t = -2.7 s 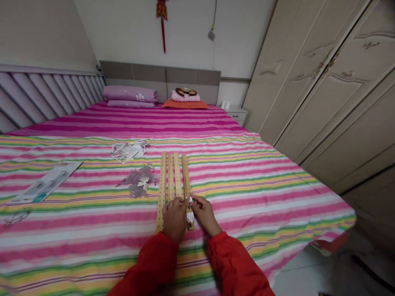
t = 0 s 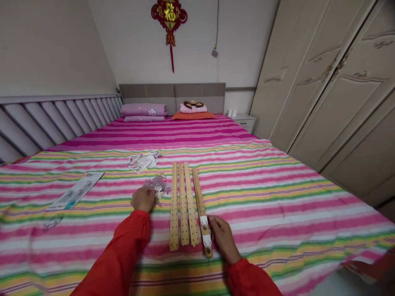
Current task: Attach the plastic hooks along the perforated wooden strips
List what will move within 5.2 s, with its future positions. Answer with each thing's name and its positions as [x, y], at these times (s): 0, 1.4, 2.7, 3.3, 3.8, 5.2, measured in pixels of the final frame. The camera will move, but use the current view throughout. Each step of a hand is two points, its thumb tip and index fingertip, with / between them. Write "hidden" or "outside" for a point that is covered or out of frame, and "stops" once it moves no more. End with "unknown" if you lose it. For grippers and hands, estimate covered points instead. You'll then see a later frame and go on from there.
white plastic hook: hidden [160, 191] [203, 207] [205, 214] [205, 210] [201, 207]
right hand: [210, 216]/[205, 222] [211, 215]/[207, 219] [205, 206]/[202, 209] [207, 208]/[205, 209] [206, 203]/[206, 201] [201, 202]/[199, 203]

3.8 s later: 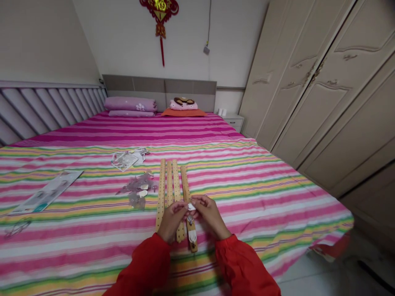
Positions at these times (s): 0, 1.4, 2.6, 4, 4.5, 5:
left hand: [191, 204]/[188, 206] [181, 214]/[188, 205] [184, 214]/[188, 204] [184, 216]/[189, 202] [185, 215]/[190, 202] [185, 213]/[190, 202]

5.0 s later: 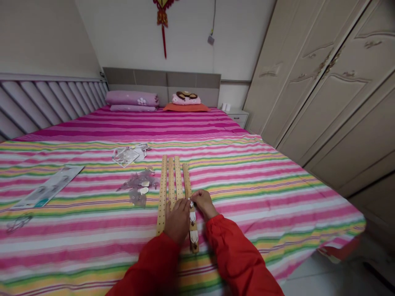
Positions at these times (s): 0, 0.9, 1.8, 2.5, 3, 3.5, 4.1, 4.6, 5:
white plastic hook: [144, 191] [144, 191] [146, 189] [183, 203] [189, 206] [188, 208] [187, 203] [192, 194] [190, 196]
left hand: [186, 212]/[192, 201] [180, 212]/[183, 200] [146, 188]/[144, 192] [176, 212]/[182, 209] [184, 212]/[187, 205] [187, 208]/[186, 206] [182, 205]/[182, 204] [189, 198]/[188, 193] [183, 199]/[188, 195]
right hand: [191, 198]/[193, 197] [194, 200]/[194, 206] [195, 199]/[197, 207] [188, 201]/[185, 206] [192, 202]/[191, 205] [185, 213]/[184, 203] [189, 208]/[191, 201] [191, 189]/[191, 188] [189, 191]/[191, 191]

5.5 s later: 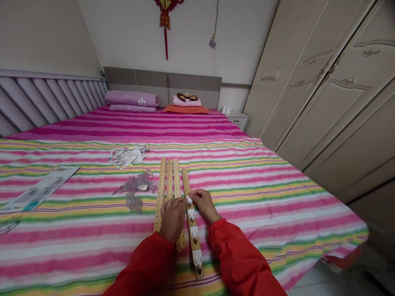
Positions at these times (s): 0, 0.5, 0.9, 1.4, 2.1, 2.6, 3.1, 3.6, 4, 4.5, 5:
left hand: [182, 208]/[189, 200] [184, 209]/[191, 201] [185, 210]/[191, 200] [184, 210]/[191, 201] [184, 210]/[188, 200] [185, 211]/[190, 199] [186, 209]/[191, 200] [185, 208]/[191, 199] [144, 193]/[149, 190] [140, 186]/[140, 187] [154, 184]/[152, 183]
right hand: [189, 194]/[190, 195] [190, 195]/[190, 196] [190, 194]/[190, 196] [192, 197]/[190, 195] [192, 203]/[190, 195] [190, 202]/[190, 195] [191, 201]/[187, 195] [193, 202]/[185, 195] [194, 199]/[190, 189] stops

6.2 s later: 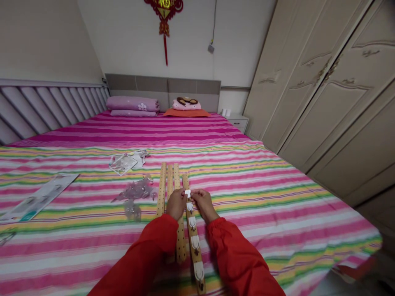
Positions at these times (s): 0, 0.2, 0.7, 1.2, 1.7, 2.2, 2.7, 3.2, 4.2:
perforated wooden strip: [191, 218] [191, 218] [191, 218] [191, 218] [192, 219] [192, 221] [194, 226] stops
white plastic hook: [188, 193] [188, 193] [188, 193] [188, 194] [188, 197] [190, 202] stops
left hand: [185, 195]/[188, 192] [185, 195]/[188, 194] [185, 195]/[188, 191] [185, 195]/[189, 191] [186, 195]/[189, 194] [184, 204]/[186, 191] [163, 189]/[168, 186] [148, 179]/[151, 181] [144, 180]/[147, 180]
right hand: [190, 193]/[191, 192] [191, 194]/[191, 193] [191, 193]/[192, 193] [190, 193]/[188, 189] [189, 192]/[187, 191] [191, 194]/[187, 191] [195, 199]/[191, 201] [196, 197]/[194, 206] [197, 197]/[196, 208]

